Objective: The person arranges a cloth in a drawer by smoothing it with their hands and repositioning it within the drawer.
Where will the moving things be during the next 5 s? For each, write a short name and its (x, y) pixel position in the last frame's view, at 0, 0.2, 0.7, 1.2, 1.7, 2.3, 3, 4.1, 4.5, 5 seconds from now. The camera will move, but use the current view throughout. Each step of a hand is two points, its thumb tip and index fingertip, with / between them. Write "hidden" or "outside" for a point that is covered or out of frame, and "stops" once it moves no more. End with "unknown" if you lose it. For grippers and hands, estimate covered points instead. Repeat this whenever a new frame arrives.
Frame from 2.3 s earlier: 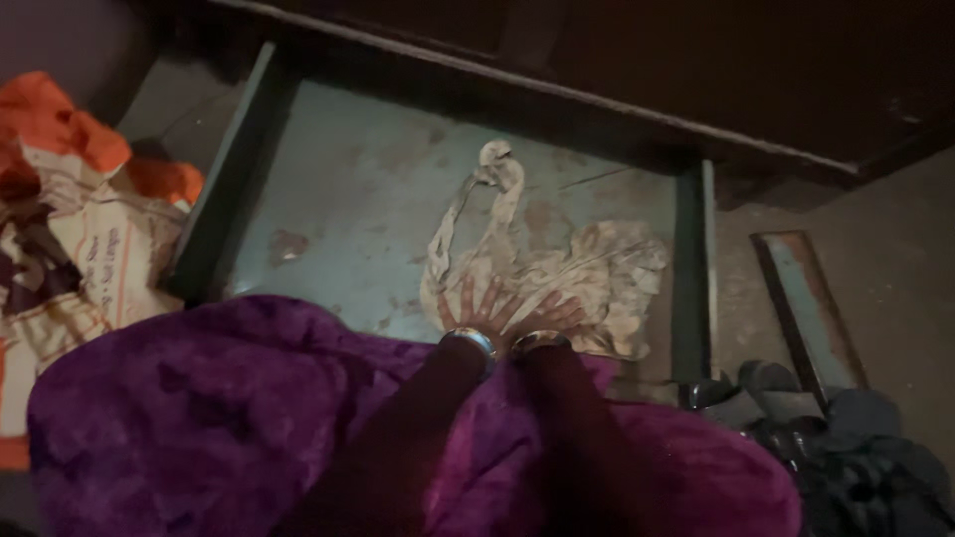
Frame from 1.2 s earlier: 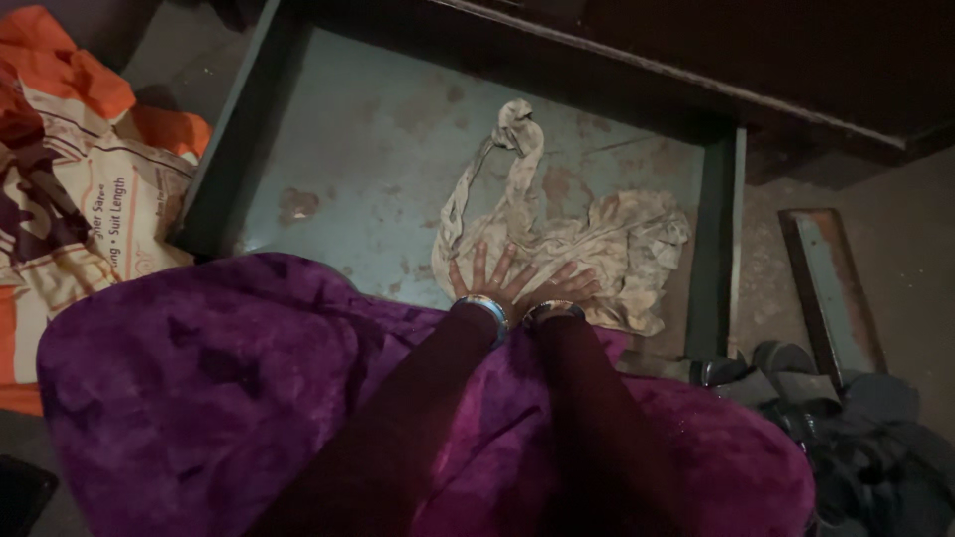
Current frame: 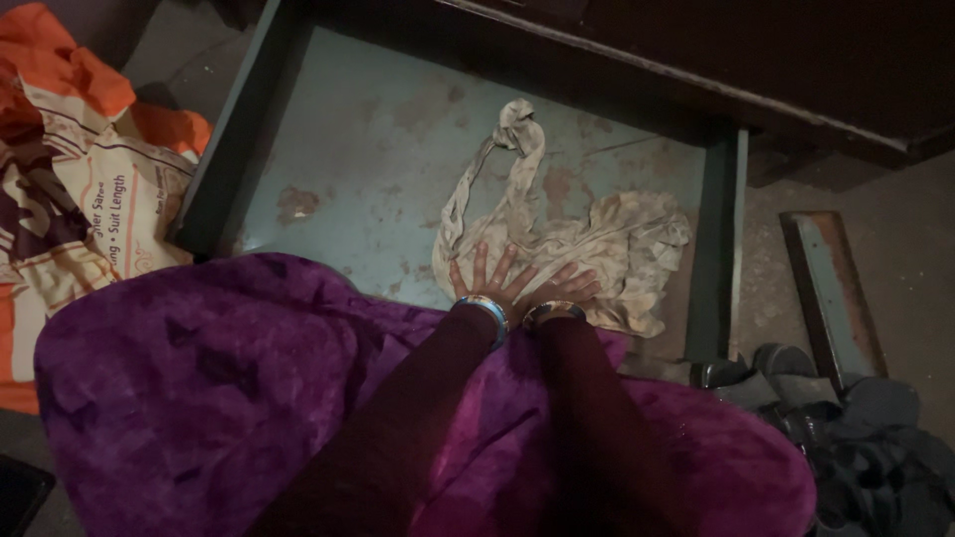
right hand: (522, 311)/(576, 269) (528, 318)/(578, 283) (523, 311)/(575, 274) (530, 298)/(573, 266) (556, 275)/(580, 259) (542, 290)/(574, 266) (528, 293)/(578, 261) (548, 281)/(578, 260) (553, 278)/(577, 259) (548, 299)/(575, 281)

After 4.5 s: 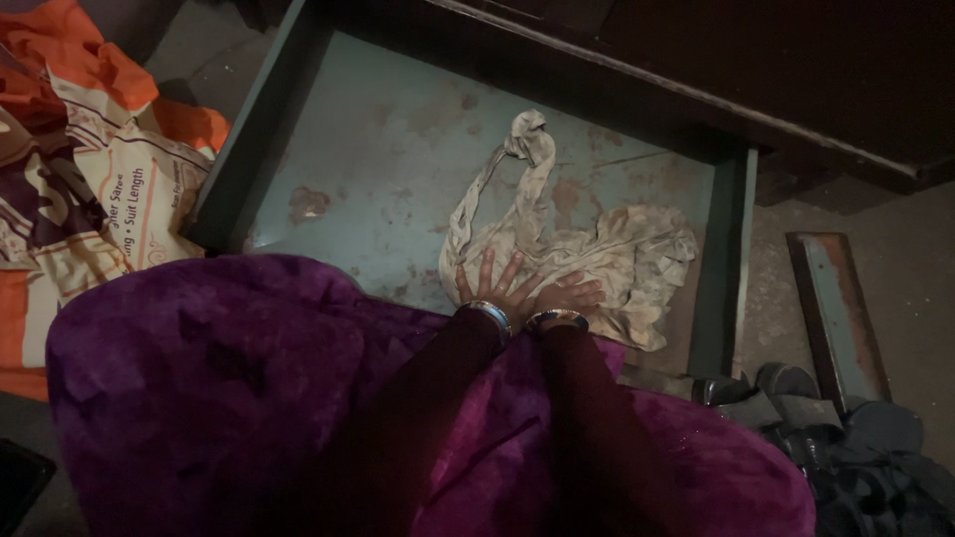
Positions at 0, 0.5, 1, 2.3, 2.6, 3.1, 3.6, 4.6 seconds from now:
dirty beige cloth: (567, 258) (568, 259) (566, 259) (566, 260) (568, 262) (566, 261) (569, 266) (535, 241)
left hand: (535, 304)/(539, 273) (539, 305)/(540, 275) (538, 308)/(540, 276) (536, 305)/(543, 276) (535, 304)/(544, 277) (539, 306)/(544, 271) (543, 305)/(550, 265) (494, 252)/(499, 214)
right hand: (560, 288)/(586, 270) (554, 309)/(583, 292) (551, 292)/(585, 273) (562, 294)/(586, 275) (561, 294)/(588, 275) (550, 297)/(585, 277) (522, 323)/(586, 281) (497, 316)/(569, 252)

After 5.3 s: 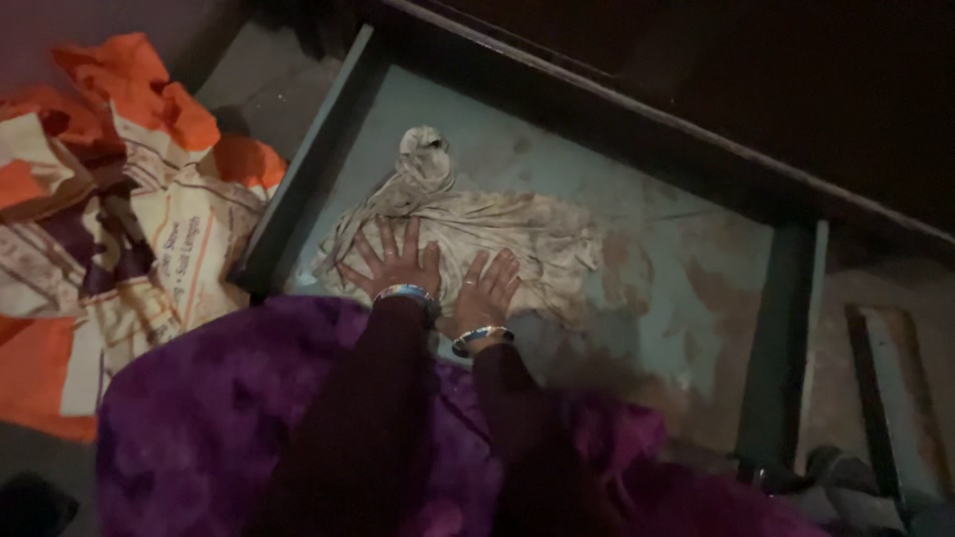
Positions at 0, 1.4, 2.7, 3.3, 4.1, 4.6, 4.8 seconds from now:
dirty beige cloth: (460, 236) (480, 140) (469, 258) (464, 276) stops
left hand: (433, 248)/(411, 218) (471, 144)/(453, 106) (480, 335)/(449, 277) (438, 263)/(373, 255) (432, 250)/(360, 243) (458, 273)/(390, 239) (462, 275)/(397, 240)
right hand: (437, 321)/(490, 252) (463, 211)/(513, 139) (468, 366)/(497, 314) (515, 357)/(538, 331) (483, 355)/(502, 314) stops

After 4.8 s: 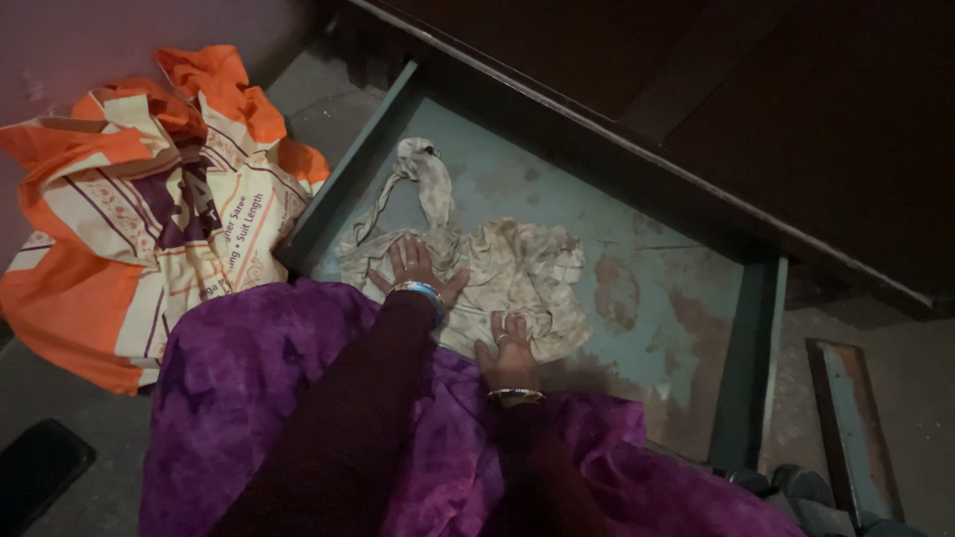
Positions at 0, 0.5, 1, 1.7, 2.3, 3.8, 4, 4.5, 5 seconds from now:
dirty beige cloth: (475, 279) (477, 277) (491, 266) (517, 223) (557, 181) (556, 190) (539, 227) (531, 286) (530, 293)
left hand: (469, 273)/(418, 239) (485, 296)/(440, 255) (502, 294)/(466, 245) (524, 252)/(499, 210) (563, 206)/(547, 163) (564, 225)/(540, 193) (547, 268)/(525, 229) (525, 328)/(511, 273) (548, 345)/(568, 305)
right hand: (479, 344)/(499, 311) (479, 343)/(499, 311) (502, 325)/(529, 294) (495, 273)/(545, 245) (527, 225)/(581, 195) (531, 249)/(577, 220) (520, 290)/(560, 258) (533, 341)/(560, 304) (532, 322)/(545, 313)

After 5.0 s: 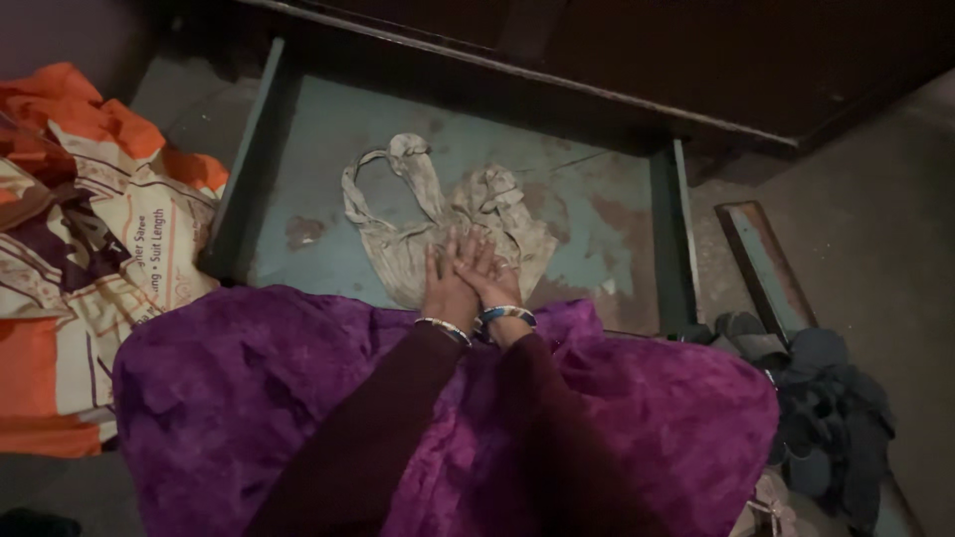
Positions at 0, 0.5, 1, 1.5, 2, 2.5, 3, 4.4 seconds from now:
dirty beige cloth: (452, 239) (446, 232) (451, 236) (458, 239) (451, 241) (448, 231) (447, 194) (456, 145)
left hand: (482, 280)/(489, 239) (485, 293)/(494, 240) (487, 314)/(505, 260) (494, 306)/(477, 260) (461, 296)/(460, 262) (471, 283)/(467, 250) (475, 244)/(465, 208) (470, 201)/(469, 167)
right hand: (461, 263)/(472, 253) (479, 263)/(472, 253) (482, 285)/(475, 274) (497, 299)/(498, 289) (468, 302)/(482, 273) (458, 289)/(481, 255) (471, 258)/(482, 222) (472, 215)/(487, 184)

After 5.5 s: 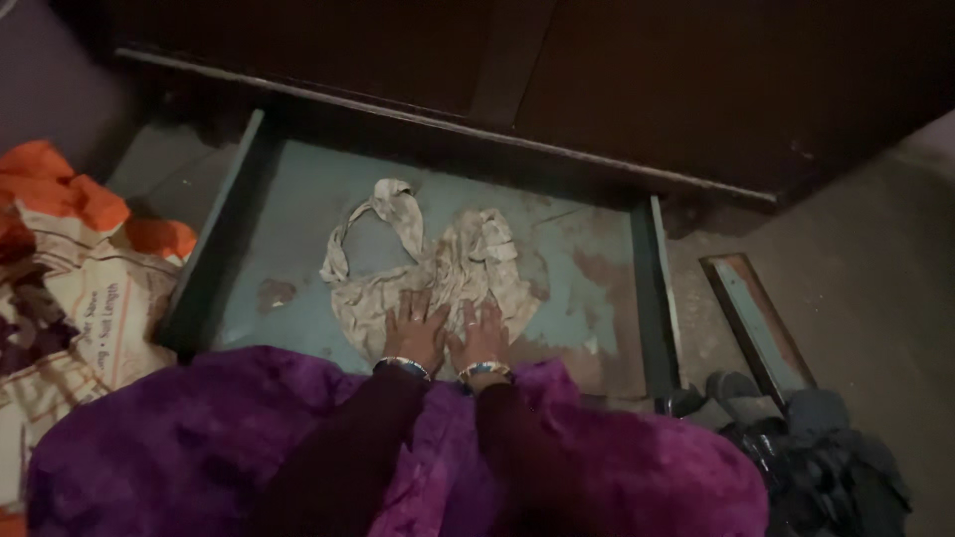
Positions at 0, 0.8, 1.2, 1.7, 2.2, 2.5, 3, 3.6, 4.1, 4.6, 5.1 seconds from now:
dirty beige cloth: (440, 279) (457, 217) (474, 187) (473, 184) (456, 203) (449, 232) (442, 280) (442, 292) (445, 280) stops
left hand: (443, 331)/(446, 305) (462, 234)/(458, 204) (480, 193)/(479, 164) (477, 190)/(475, 160) (461, 231)/(460, 199) (450, 273)/(451, 240) (440, 344)/(436, 305) (437, 332)/(434, 295) (448, 301)/(442, 268) (455, 293)/(453, 260) (451, 300)/(447, 264)
right hand: (451, 334)/(470, 299) (473, 243)/(500, 221) (487, 203)/(511, 178) (486, 197)/(511, 173) (469, 239)/(496, 213) (457, 280)/(487, 252) (445, 351)/(487, 317) (454, 353)/(490, 321) (454, 306)/(484, 281) (457, 302)/(488, 276) (455, 312)/(485, 283)

